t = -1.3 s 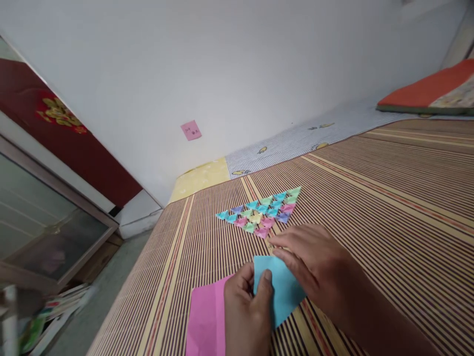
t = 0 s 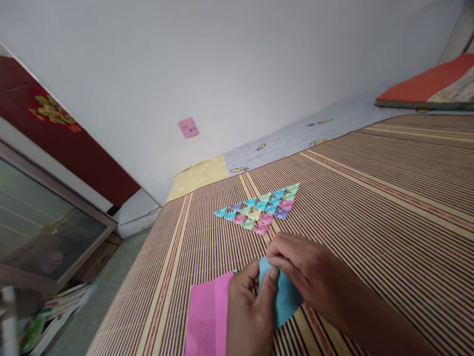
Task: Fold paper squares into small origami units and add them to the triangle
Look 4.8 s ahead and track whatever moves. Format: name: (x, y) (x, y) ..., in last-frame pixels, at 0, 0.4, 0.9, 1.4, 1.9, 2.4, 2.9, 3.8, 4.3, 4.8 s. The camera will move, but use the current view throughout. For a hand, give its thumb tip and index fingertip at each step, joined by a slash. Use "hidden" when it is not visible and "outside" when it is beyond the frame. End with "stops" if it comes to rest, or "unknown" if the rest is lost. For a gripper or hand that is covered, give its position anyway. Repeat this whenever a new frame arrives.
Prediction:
light blue paper square: (282, 294) (263, 266) (268, 266) (268, 266) (260, 261) (271, 268) (270, 268) (277, 297) (273, 264) (258, 264)
left hand: (275, 264)/(283, 286) (252, 257)/(254, 256) (252, 255)/(255, 257) (254, 254)/(255, 260) (238, 256)/(240, 261) (247, 256)/(249, 264) (247, 258)/(247, 264) (267, 267)/(268, 286) (249, 270)/(241, 287) (288, 267)/(284, 261)
right hand: (271, 252)/(277, 273) (287, 227)/(284, 204) (257, 245)/(277, 263) (277, 223)/(282, 237) (255, 273)/(264, 275) (266, 264)/(280, 276) (282, 244)/(307, 259) (266, 265)/(271, 273) (273, 232)/(281, 243) (276, 229)/(279, 245)

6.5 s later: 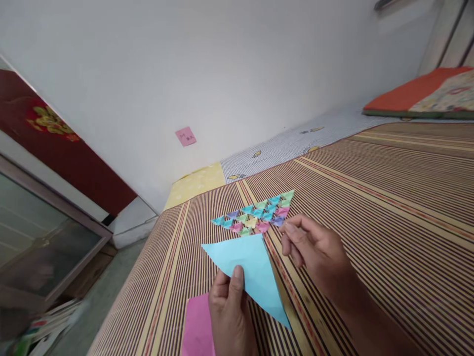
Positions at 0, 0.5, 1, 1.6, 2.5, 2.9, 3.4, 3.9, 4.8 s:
light blue paper square: (250, 265) (257, 265) (247, 259) (244, 273) (233, 272) (232, 262) (240, 263) (248, 287) (261, 292)
left hand: (239, 265)/(235, 253) (244, 264)/(239, 248) (240, 266)/(236, 247) (216, 270)/(222, 249) (214, 268)/(219, 251) (212, 268)/(215, 244) (222, 274)/(225, 259) (249, 293)/(237, 261) (250, 284)/(249, 296)
right hand: (283, 224)/(284, 241) (256, 256)/(269, 264) (258, 257)/(267, 266) (274, 236)/(281, 254) (257, 266)/(242, 267) (253, 260)/(255, 274) (262, 255)/(274, 273) (258, 284)/(279, 295) (268, 274)/(278, 284)

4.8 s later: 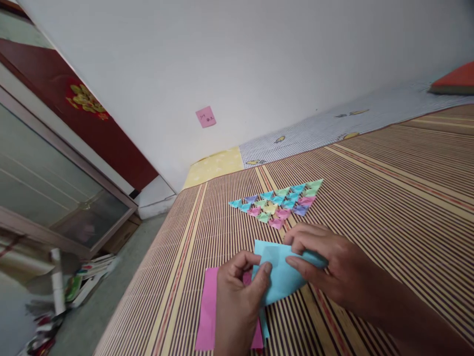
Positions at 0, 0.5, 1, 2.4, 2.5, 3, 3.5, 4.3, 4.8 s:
light blue paper square: (281, 271) (286, 274) (287, 278) (289, 280) (289, 280) (289, 280) (290, 278) (294, 281) (290, 267)
left hand: (269, 262)/(267, 273) (279, 258)/(272, 246) (280, 257)/(287, 262) (280, 255)/(289, 271) (280, 255)/(289, 271) (281, 255)/(289, 270) (280, 256)/(289, 271) (290, 263)/(292, 285) (279, 262)/(278, 279)
right hand: (291, 255)/(301, 267) (286, 256)/(299, 272) (285, 254)/(300, 271) (286, 254)/(299, 272) (286, 254)/(299, 273) (286, 253)/(299, 272) (286, 252)/(287, 253) (291, 249)/(294, 263) (293, 233)/(295, 247)

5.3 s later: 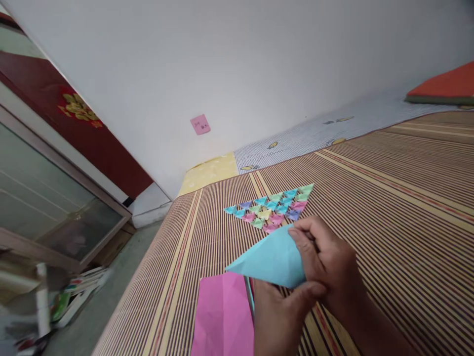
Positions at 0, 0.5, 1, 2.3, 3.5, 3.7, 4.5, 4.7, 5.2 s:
light blue paper square: (276, 259) (272, 271) (280, 267) (267, 273) (267, 268) (264, 267) (262, 260) (265, 259) (266, 261)
left hand: (313, 279)/(293, 256) (246, 261)/(253, 289) (232, 261)/(233, 300) (255, 260)/(257, 268) (248, 257)/(244, 269) (246, 257)/(243, 267) (242, 259)/(242, 268) (243, 259)/(241, 266) (246, 258)/(246, 267)
right hand: (296, 227)/(294, 236) (286, 236)/(284, 245) (294, 232)/(292, 239) (282, 233)/(280, 221) (279, 242)/(300, 265) (286, 235)/(295, 257) (307, 211)/(293, 224) (280, 229)/(282, 240) (290, 219)/(284, 240)

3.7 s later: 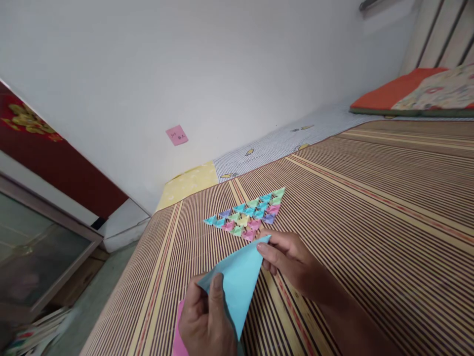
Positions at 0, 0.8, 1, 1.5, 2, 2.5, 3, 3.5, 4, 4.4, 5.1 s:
light blue paper square: (238, 280) (238, 272) (239, 272) (240, 274) (230, 266) (231, 268) (243, 270) (245, 268) (244, 266) (245, 277) (247, 253)
left hand: (220, 273)/(219, 283) (218, 275)/(219, 284) (218, 275)/(218, 283) (221, 274)/(223, 283) (214, 274)/(218, 287) (214, 276)/(219, 289) (225, 271)/(230, 287) (227, 270)/(232, 288) (228, 266)/(229, 274) (225, 264)/(228, 271) (231, 264)/(243, 282)
right hand: (256, 245)/(266, 265) (273, 219)/(263, 232) (250, 239)/(254, 250) (259, 228)/(256, 249) (231, 286)/(240, 291) (243, 250)/(245, 258) (248, 238)/(251, 254) (255, 230)/(245, 234) (261, 228)/(251, 232) (241, 269)/(244, 270) (247, 248)/(248, 248)

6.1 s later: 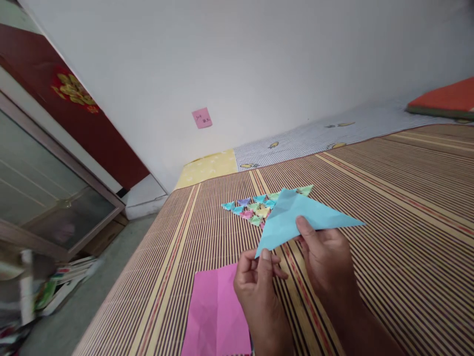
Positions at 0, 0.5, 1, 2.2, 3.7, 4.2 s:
light blue paper square: (296, 216) (295, 211) (258, 232) (251, 236) (263, 242) (270, 250)
left hand: (263, 248)/(267, 258) (247, 249)/(249, 256) (256, 247)/(257, 247) (248, 244)/(247, 247) (249, 244)/(253, 254) (270, 252)/(260, 234)
right hand: (298, 214)/(293, 210) (300, 212)/(296, 207) (264, 232)/(269, 246) (275, 231)/(275, 233) (275, 233)/(273, 224) (273, 238)/(278, 245)

